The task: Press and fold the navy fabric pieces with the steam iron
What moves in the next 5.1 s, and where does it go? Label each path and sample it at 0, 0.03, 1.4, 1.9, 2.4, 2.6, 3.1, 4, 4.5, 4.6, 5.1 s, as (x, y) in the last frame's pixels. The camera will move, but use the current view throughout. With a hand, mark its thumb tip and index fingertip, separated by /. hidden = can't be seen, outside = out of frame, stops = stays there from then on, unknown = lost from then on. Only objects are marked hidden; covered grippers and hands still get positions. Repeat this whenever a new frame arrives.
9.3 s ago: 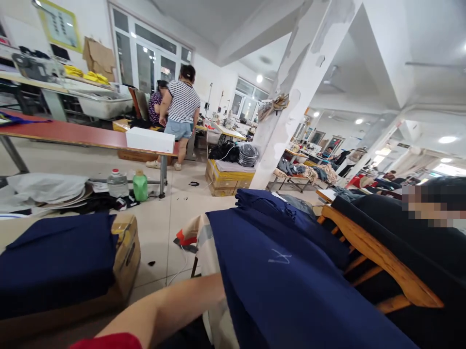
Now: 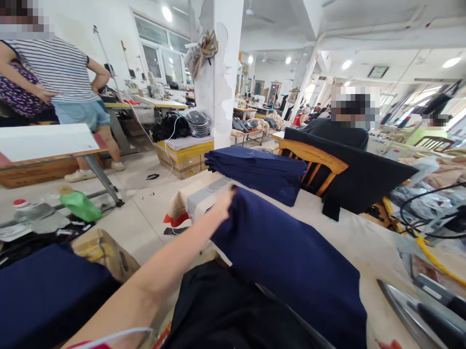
navy fabric piece with chalk mark: hidden hidden (246, 237) (263, 219) (261, 218) (261, 217) (260, 213) (261, 210) stops

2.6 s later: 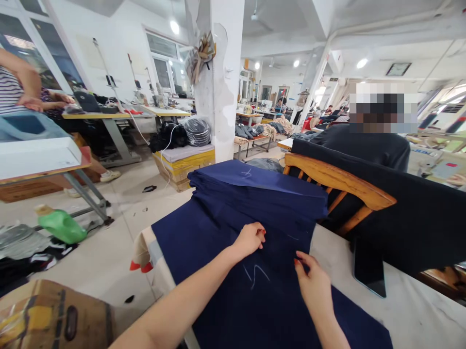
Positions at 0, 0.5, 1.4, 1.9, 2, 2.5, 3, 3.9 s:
navy fabric piece with chalk mark: (255, 286) (255, 283) (256, 287) (252, 290) (252, 290) (252, 291) (253, 290) (252, 295)
left hand: (265, 235)/(267, 236) (271, 236)/(269, 242) (270, 229)/(272, 247) (275, 252)/(274, 260) (275, 253)/(276, 261) (276, 250)/(269, 258) (276, 250)/(269, 258) (273, 265)/(269, 273)
right hand: (296, 260)/(296, 253) (288, 245)/(289, 249) (283, 249)/(284, 246) (278, 259)/(275, 253) (279, 257)/(274, 254) (280, 254)/(277, 257) (282, 252)/(281, 254) (287, 243)/(288, 249)

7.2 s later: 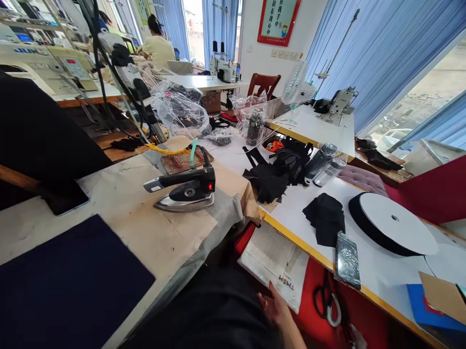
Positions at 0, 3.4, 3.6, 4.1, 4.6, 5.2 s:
white paper notepad: (273, 260) outside outside outside outside outside

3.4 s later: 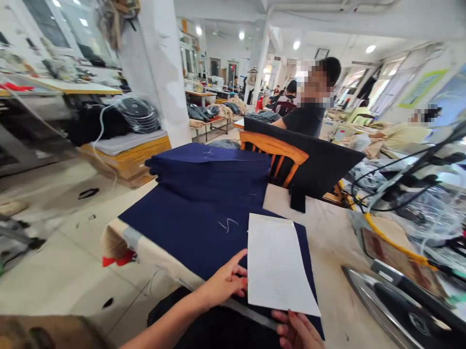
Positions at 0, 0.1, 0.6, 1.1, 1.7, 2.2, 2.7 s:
white paper notepad: (280, 264) (278, 267) (274, 258) (274, 254) (278, 235) (276, 234) (274, 232)
left hand: (251, 281)/(248, 251) (250, 310)/(258, 279) (250, 300)/(254, 287) (249, 239)/(257, 224) (272, 194)/(272, 195) (266, 183)/(269, 190) (266, 171)/(270, 178)

